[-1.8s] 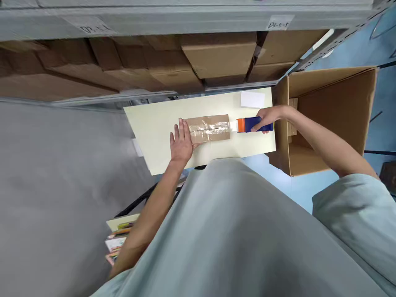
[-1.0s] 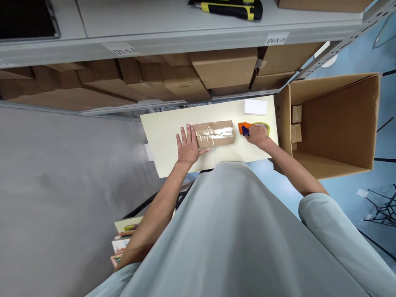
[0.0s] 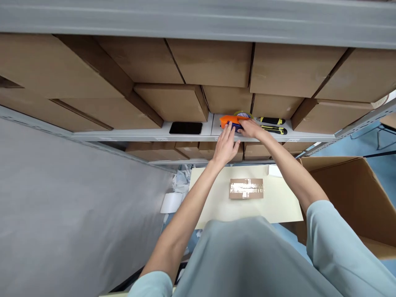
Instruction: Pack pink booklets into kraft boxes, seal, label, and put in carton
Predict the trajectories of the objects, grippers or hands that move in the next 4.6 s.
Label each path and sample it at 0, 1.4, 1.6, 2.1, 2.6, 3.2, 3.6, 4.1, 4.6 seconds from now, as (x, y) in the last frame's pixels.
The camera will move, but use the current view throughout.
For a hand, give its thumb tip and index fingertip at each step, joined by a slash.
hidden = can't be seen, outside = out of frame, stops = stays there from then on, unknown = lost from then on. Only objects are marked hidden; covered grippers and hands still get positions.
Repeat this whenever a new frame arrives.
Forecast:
small taped kraft box: (246, 189) (248, 187) (248, 187) (249, 187) (251, 182) (248, 190) (247, 189) (250, 186) (250, 186)
left hand: (239, 140)/(236, 126) (246, 186)/(228, 180) (247, 186)/(229, 180) (237, 183)/(229, 181) (235, 191)/(235, 190) (233, 200)/(234, 195) (232, 200)/(234, 192) (262, 179)/(261, 171) (279, 175)/(283, 174)
right hand: (239, 130)/(239, 125) (254, 183)/(264, 175) (253, 184)/(260, 177) (262, 181)/(264, 178) (264, 190)/(268, 188) (261, 199)/(262, 194) (261, 199)/(260, 190) (279, 180)/(277, 176) (285, 176)/(281, 176)

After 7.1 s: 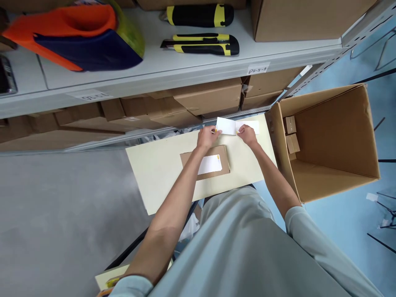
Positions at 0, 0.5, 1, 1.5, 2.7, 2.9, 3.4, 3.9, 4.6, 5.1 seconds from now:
white shipping label with yellow logo: (226, 126) (228, 124) (204, 149) (192, 199) (167, 217) (173, 212) (180, 206) (183, 207) (180, 209) (177, 212)
left hand: (220, 132)/(218, 135) (223, 127)/(218, 129) (199, 158)/(190, 165) (169, 206)/(176, 199) (139, 221)/(150, 216) (143, 218)/(154, 213) (156, 211)/(162, 207) (162, 212)/(167, 210) (157, 218)/(165, 206) (152, 216)/(161, 196)
right hand: (238, 135)/(239, 133) (239, 135)/(239, 133) (233, 134)/(235, 133) (186, 197)/(200, 192) (156, 220)/(178, 209) (164, 213)/(183, 204) (171, 210)/(189, 197) (174, 211)/(191, 199) (169, 217)/(190, 202) (163, 221)/(184, 206)

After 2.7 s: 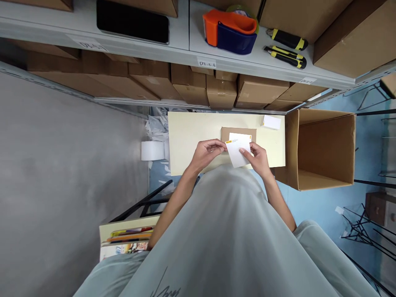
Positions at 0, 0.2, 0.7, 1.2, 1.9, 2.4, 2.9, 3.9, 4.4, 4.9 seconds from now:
white shipping label with yellow logo: (239, 153) (242, 151) (247, 148) (248, 150) (247, 150) (243, 152) stops
left hand: (226, 148)/(226, 150) (230, 146)/(228, 149) (238, 145)/(234, 147) (238, 148)/(236, 150) (236, 149)/(233, 148) (232, 149)/(228, 142) (229, 149)/(225, 143) (231, 150)/(226, 139) (228, 151)/(226, 139) (224, 147)/(227, 146)
right hand: (240, 149)/(242, 152) (243, 147)/(244, 150) (250, 145)/(249, 147) (250, 146)/(249, 148) (250, 147)/(250, 149) (245, 149)/(246, 151) stops

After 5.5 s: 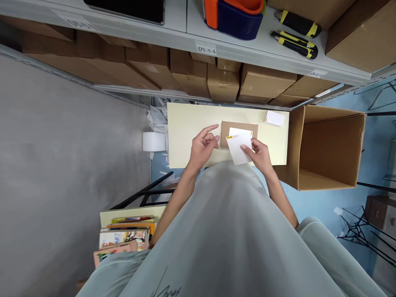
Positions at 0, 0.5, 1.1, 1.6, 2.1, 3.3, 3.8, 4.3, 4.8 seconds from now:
white shipping label with yellow logo: (239, 148) (239, 149) (240, 151) (238, 142) (233, 143) (218, 150) (234, 146) (247, 139) (253, 137)
white label backing paper: hidden hidden hidden (233, 147) (229, 151) (77, 91) hidden hidden hidden
left hand: (221, 137)/(219, 127) (226, 141)/(223, 129) (226, 144)/(226, 130) (233, 146)/(231, 133) (230, 148)/(227, 134) (123, 111)/(107, 93) (188, 126)/(181, 115) (246, 140)/(240, 142) (254, 138)/(248, 139)
right hand: (240, 145)/(243, 148) (241, 145)/(243, 148) (242, 147)/(245, 151) (239, 143)/(243, 139) (235, 149)/(237, 152) (226, 155)/(230, 158) (240, 148)/(241, 151) (258, 139)/(253, 141) (260, 138)/(260, 141)

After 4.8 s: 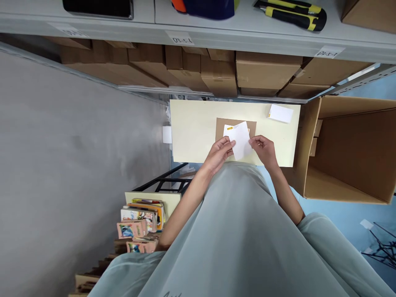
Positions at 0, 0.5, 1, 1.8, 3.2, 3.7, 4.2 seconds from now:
white shipping label with yellow logo: (239, 139) (225, 146) (233, 135) stops
left hand: (236, 141)/(235, 141) (230, 147)/(230, 145) (237, 141)/(235, 148) (238, 137)/(235, 143) (227, 151)/(228, 135) (233, 144)/(231, 128) (232, 155)/(234, 140)
right hand: (248, 140)/(251, 144) (234, 156)/(235, 159) (241, 130)/(242, 132) (240, 126)/(239, 128) (244, 153)/(247, 139) (241, 141)/(245, 129) (241, 152)/(241, 140)

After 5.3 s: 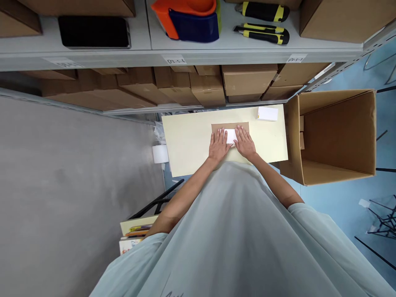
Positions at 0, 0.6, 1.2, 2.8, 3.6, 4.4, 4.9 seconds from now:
small taped kraft box: (230, 135) (230, 135) (230, 135) (231, 135) (223, 136) (223, 140) (222, 133)
white shipping label with yellow logo: (231, 136) (231, 136) (231, 136) (232, 136) hidden hidden (221, 125)
left hand: (231, 143)/(227, 130) (227, 147)/(231, 137) (230, 145)/(234, 134) (224, 150)/(213, 136) (208, 135)/(206, 135) (208, 139)/(206, 137) (207, 141)/(204, 135)
right hand: (234, 140)/(235, 129) (234, 140)/(235, 129) (234, 141)/(234, 130) (244, 148)/(251, 138) (239, 129)/(242, 140) (239, 134)/(241, 142) (239, 137)/(238, 137)

